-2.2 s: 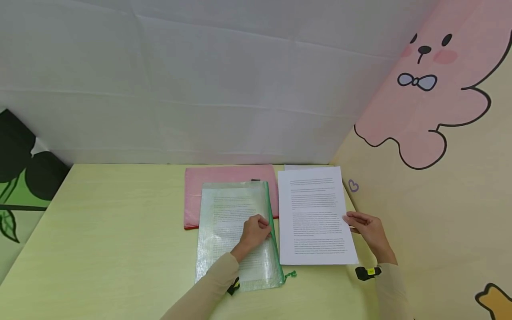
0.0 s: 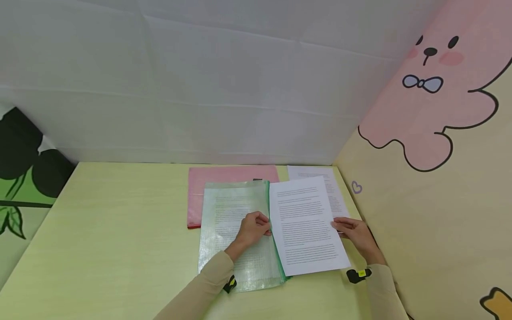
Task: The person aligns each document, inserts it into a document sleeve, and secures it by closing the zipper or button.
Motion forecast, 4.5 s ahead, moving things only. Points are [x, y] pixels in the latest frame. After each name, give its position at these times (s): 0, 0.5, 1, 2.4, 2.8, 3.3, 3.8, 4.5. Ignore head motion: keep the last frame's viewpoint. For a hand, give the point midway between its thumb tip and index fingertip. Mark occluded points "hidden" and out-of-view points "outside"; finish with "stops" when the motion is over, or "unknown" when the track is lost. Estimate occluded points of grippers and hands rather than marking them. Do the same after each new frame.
printed white paper sheet: [304, 225] [300, 226] [300, 226] [296, 223] [291, 222] [297, 223] stops
right hand: [325, 222] [321, 223] [321, 225] [318, 222] [313, 221] [322, 220] stops

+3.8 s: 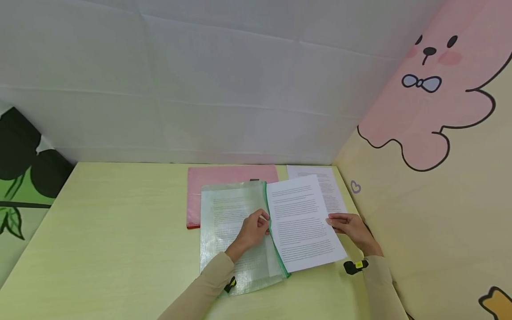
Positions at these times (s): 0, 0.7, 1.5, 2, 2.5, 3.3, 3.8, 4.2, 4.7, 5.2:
printed white paper sheet: [298, 223] [296, 223] [286, 224] [275, 224] [266, 225] [253, 226] [247, 227] [244, 227] stops
right hand: [322, 219] [319, 218] [307, 219] [297, 221] [287, 222] [273, 221] [268, 222] stops

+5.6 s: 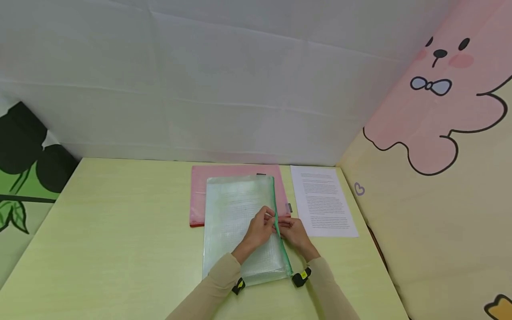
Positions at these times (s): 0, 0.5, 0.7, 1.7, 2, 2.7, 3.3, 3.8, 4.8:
left hand: [267, 217] [267, 217] [266, 217] [270, 221] [270, 221] [273, 228] [279, 256] [277, 269] [277, 270]
right hand: [268, 223] [268, 224] [268, 223] [283, 255] [285, 267] [285, 269] [284, 262] [283, 260] [284, 268]

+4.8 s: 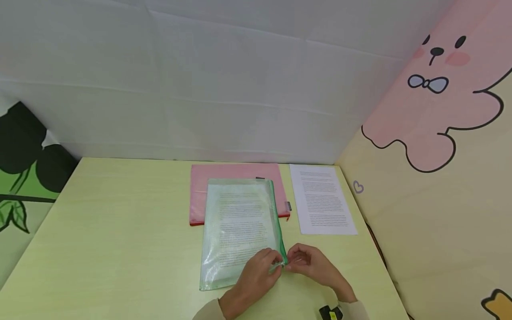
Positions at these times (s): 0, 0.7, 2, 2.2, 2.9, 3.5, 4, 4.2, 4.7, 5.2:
left hand: [273, 264] [273, 263] [267, 265] [267, 266] [267, 268] [266, 272] [267, 274] [268, 275] [269, 279] [268, 284]
right hand: [280, 263] [283, 257] [276, 236] [276, 232] [276, 220] [276, 209] [275, 201] [275, 198] [276, 191] [278, 187]

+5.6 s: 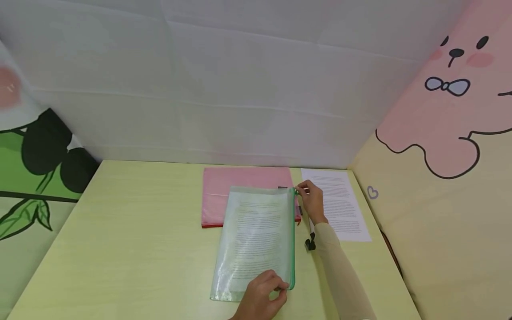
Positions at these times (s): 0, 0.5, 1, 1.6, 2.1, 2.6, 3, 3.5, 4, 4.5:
left hand: [279, 289] [279, 286] [280, 284] [278, 282] [280, 283] [284, 295] [279, 291] [258, 269] [238, 251] [222, 237]
right hand: [290, 187] [289, 187] [290, 198] [292, 213] [287, 226] [287, 230] stops

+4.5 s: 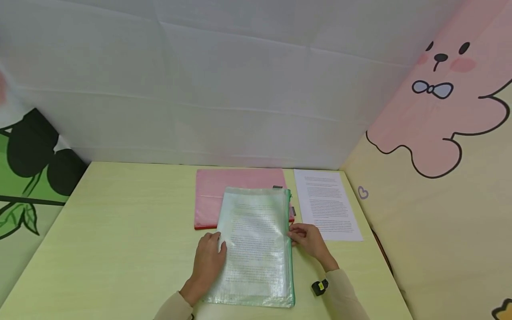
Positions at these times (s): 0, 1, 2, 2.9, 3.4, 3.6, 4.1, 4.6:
clear document sleeve with green zipper: [252, 245] [251, 245] [224, 231] [195, 227] [177, 225] [172, 224] [157, 219] [142, 217]
printed white paper sheet: [252, 245] [251, 245] [224, 231] [195, 227] [177, 225] [172, 224] [157, 219] [142, 217]
left hand: [216, 238] [209, 237] [181, 222] [149, 220] [131, 217] [125, 216] [107, 212] [92, 209]
right hand: [281, 233] [280, 231] [256, 218] [229, 212] [212, 211] [207, 211] [193, 206] [179, 203]

